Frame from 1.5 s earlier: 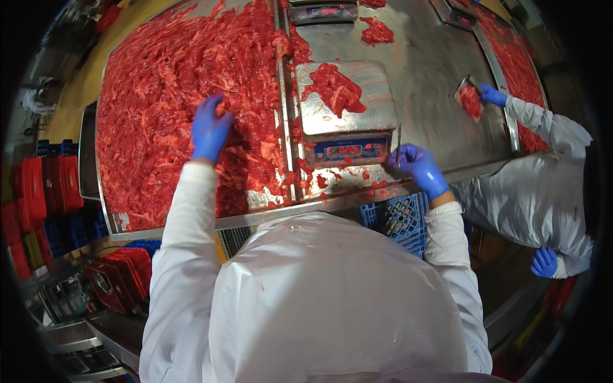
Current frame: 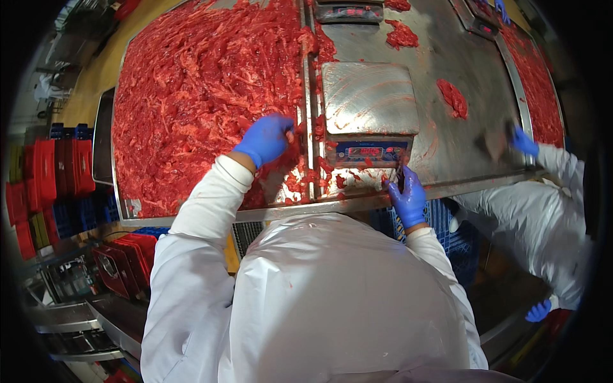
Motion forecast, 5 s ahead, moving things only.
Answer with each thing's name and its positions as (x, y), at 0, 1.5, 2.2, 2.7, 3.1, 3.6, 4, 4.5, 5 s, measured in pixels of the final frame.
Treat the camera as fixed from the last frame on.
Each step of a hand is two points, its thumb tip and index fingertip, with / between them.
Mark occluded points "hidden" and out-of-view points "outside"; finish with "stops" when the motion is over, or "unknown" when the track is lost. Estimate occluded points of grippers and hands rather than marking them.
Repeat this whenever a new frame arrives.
metal scissors: (401, 170) (441, 158) (315, 133) (423, 143) (412, 158) (341, 160) (386, 146) (421, 166) (348, 147)
portion of raw red meat: (288, 136) (451, 101) stops
portion of raw red meat: hidden hidden hidden (294, 180) (387, 93) (381, 100) stops
left hand: (288, 134)/(288, 132) (222, 129)/(215, 120) (295, 137)/(294, 121) (290, 187)/(291, 181) (386, 104)/(395, 89) (317, 124)/(313, 111) (317, 126)/(311, 110) (334, 127)/(337, 115) (311, 110)/(310, 99)
right hand: (388, 182)/(403, 165) (436, 160)/(428, 154) (322, 168)/(318, 132) (409, 153)/(423, 144) (397, 172)/(413, 157) (344, 184)/(348, 173) (385, 168)/(381, 165) (418, 182)/(411, 175) (348, 163)/(350, 168)

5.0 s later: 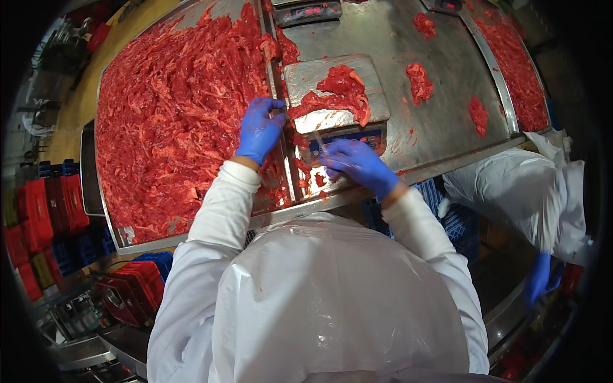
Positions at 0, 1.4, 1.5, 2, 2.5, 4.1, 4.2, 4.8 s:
metal scissors: (321, 146) (358, 173) (360, 175) (361, 163) (359, 162) (397, 150) (398, 148) (338, 136)
portion of raw red meat: hidden hidden hidden (298, 119) (339, 95) stops
left hand: (281, 116)/(279, 104) (183, 144)/(167, 143) (213, 145)/(196, 140) (297, 125)/(302, 120) (268, 73)/(265, 68) (258, 133)/(257, 126) (247, 146)/(247, 144) (277, 134)/(275, 129)
right hand: (323, 161)/(326, 166) (344, 179)/(343, 163) (359, 185)/(358, 172) (363, 178)/(366, 165) (360, 178)/(363, 165) (376, 168)/(380, 159) (385, 167)/(388, 159) (335, 141)/(333, 133)

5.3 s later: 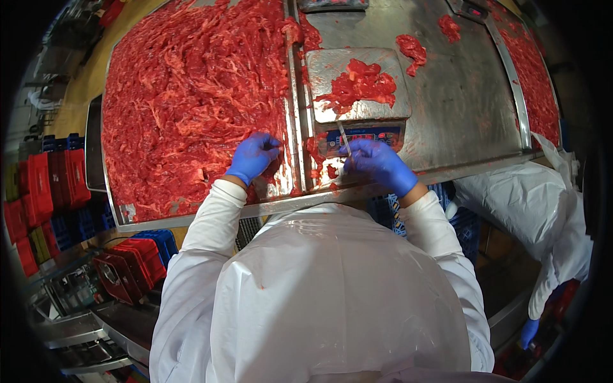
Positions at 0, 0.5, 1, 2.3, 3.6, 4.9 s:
metal scissors: (345, 142) (325, 71) (405, 154) (430, 136) (353, 127) (362, 117)
portion of raw red meat: (360, 85) (375, 80) (445, 108) (445, 108) (445, 108) hidden
left hand: (276, 152)/(275, 146) (281, 151)/(278, 144) (164, 108)/(158, 103) (257, 97)/(254, 100) (339, 134)/(339, 125) (319, 189)/(331, 178)
right hand: (347, 161)/(341, 155) (318, 82)/(328, 59) (391, 165)/(405, 147) (419, 142)/(422, 132) (360, 137)/(353, 140) (372, 138)/(362, 137)

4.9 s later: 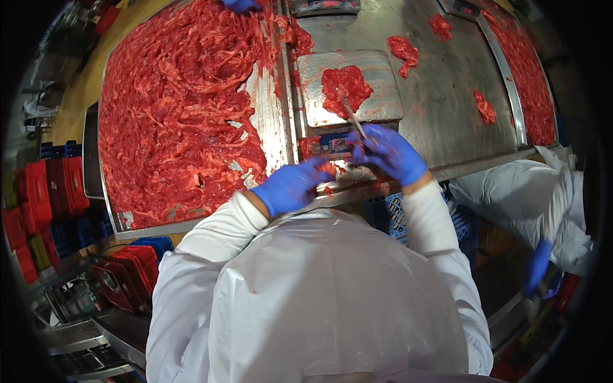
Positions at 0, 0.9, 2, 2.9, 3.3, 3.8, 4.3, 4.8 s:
metal scissors: (353, 120) (364, 134) (370, 155) (349, 108) (340, 129) (283, 119) (424, 127) (382, 158)
long metal divider bar: (290, 94) (286, 97) (274, 89) (274, 89) (274, 89) (268, 95) (241, 95) (257, 104)
left hand: (313, 193)/(326, 182) (313, 170)/(306, 149) (324, 105)/(326, 95) (320, 108)/(319, 99) (313, 114)/(307, 110) (303, 156)/(297, 126) (246, 150)/(249, 123) (298, 96)/(294, 86)
right hand: (364, 140)/(354, 140) (351, 154)/(352, 151) (366, 175)/(364, 173) (344, 136)/(342, 128) (342, 153)/(338, 148) (289, 153)/(289, 124) (406, 138)/(415, 131) (376, 179)/(383, 161)

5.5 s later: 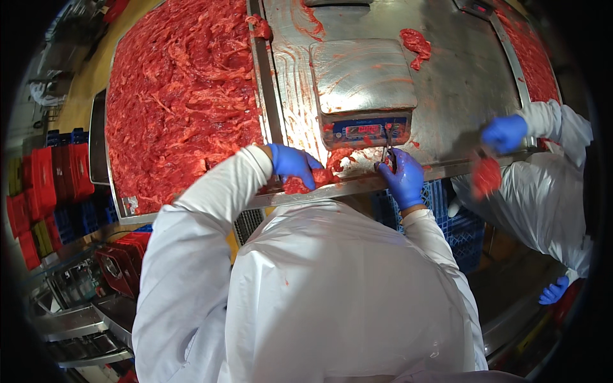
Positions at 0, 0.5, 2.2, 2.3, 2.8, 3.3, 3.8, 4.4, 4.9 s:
metal scissors: (388, 148) (396, 156) (397, 148) (398, 149) (401, 149) (398, 133) (359, 113) (341, 117) (429, 131)
portion of raw red meat: (308, 180) (368, 77) stops
left hand: (313, 189)/(319, 179) (316, 55)/(314, 42) (259, 197)/(259, 193) (259, 197)/(261, 193) (275, 129)/(274, 123) (271, 124)/(266, 117) (314, 118)/(309, 94) (321, 145)/(322, 152) (266, 78)/(253, 57)
right hand: (380, 166)/(392, 152) (387, 165)/(396, 153) (387, 170)/(385, 165) (388, 170)/(386, 164) (386, 170)/(389, 164) (384, 158)/(386, 148) (357, 127)/(356, 125) (356, 100)/(346, 102) (408, 147)/(409, 142)

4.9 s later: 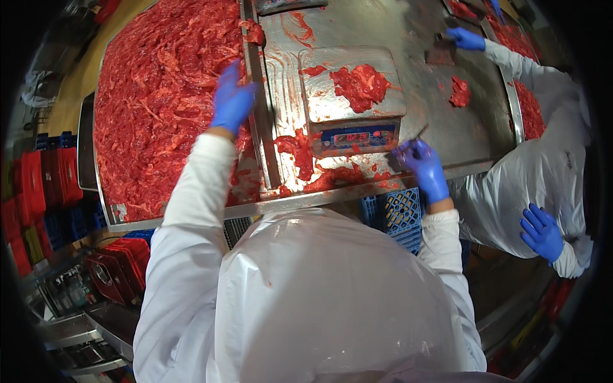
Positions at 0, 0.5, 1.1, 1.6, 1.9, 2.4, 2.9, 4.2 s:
metal scissors: (418, 139) (360, 148) (418, 102) (331, 79) (410, 53) (379, 53) (376, 125) (268, 152)
steel digital scale: (351, 98) (351, 98) (351, 98) (351, 98) (353, 96) (305, 109) stops
portion of raw red meat: (360, 86) (360, 86) (360, 86) (377, 83) (398, 88) (423, 95) stops
portion of raw red meat: hidden hidden hidden hidden hidden hidden (237, 168) (305, 95)
left hand: (257, 84)/(244, 63) (297, 160)/(296, 152) (337, 147)/(347, 137) (291, 137)/(293, 124) (303, 182)/(309, 176) (207, 120)/(200, 107) (237, 170)/(237, 163) (244, 154)/(243, 150)
right hand: (397, 155)/(398, 150) (367, 163)/(365, 153) (403, 126)/(400, 119) (335, 96)/(338, 72) (393, 63)/(400, 58) (367, 68)/(370, 62) (372, 144)/(374, 133) (275, 160)/(275, 160)

